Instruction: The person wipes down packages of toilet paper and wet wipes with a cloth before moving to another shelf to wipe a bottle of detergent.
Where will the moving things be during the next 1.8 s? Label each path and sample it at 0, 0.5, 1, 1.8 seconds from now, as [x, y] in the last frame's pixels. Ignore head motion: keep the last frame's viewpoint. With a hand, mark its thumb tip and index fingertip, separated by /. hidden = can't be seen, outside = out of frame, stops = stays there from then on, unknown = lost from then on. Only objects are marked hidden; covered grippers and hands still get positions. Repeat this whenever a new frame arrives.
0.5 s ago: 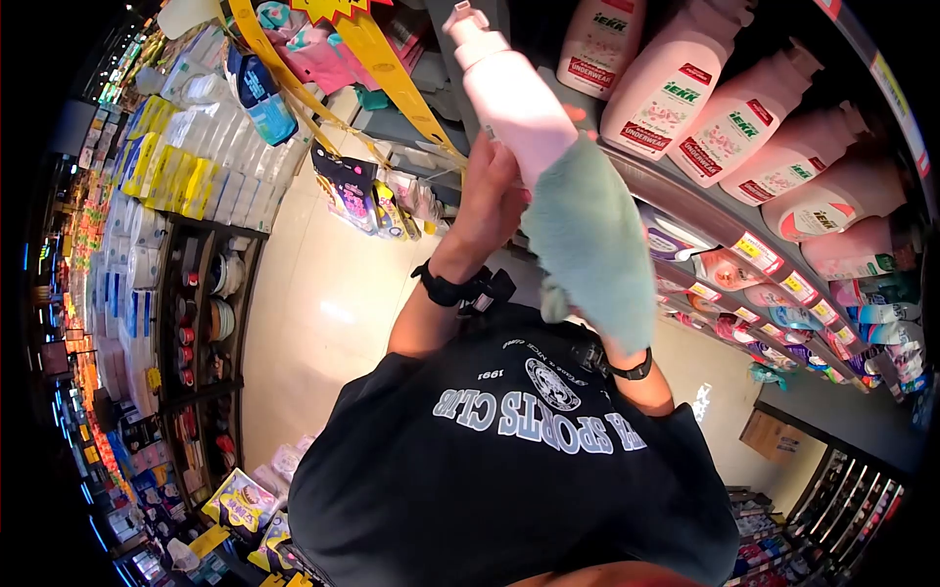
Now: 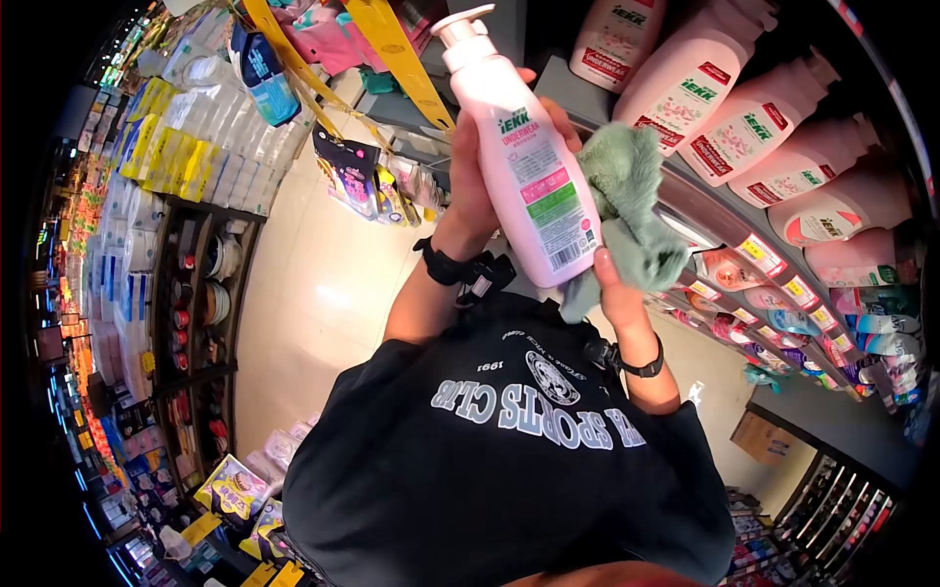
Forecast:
pink pump bottle of detergent: [524, 158] [535, 184] [532, 155] [515, 135]
green cleaning cloth: [629, 208] [591, 148] [531, 226] [545, 233]
left hand: [434, 110]/[525, 72] [513, 126]/[561, 128] [470, 112]/[547, 105] [448, 110]/[516, 67]
right hand: [587, 247]/[589, 206] [580, 192]/[580, 129] [547, 300]/[512, 247] [554, 278]/[569, 230]

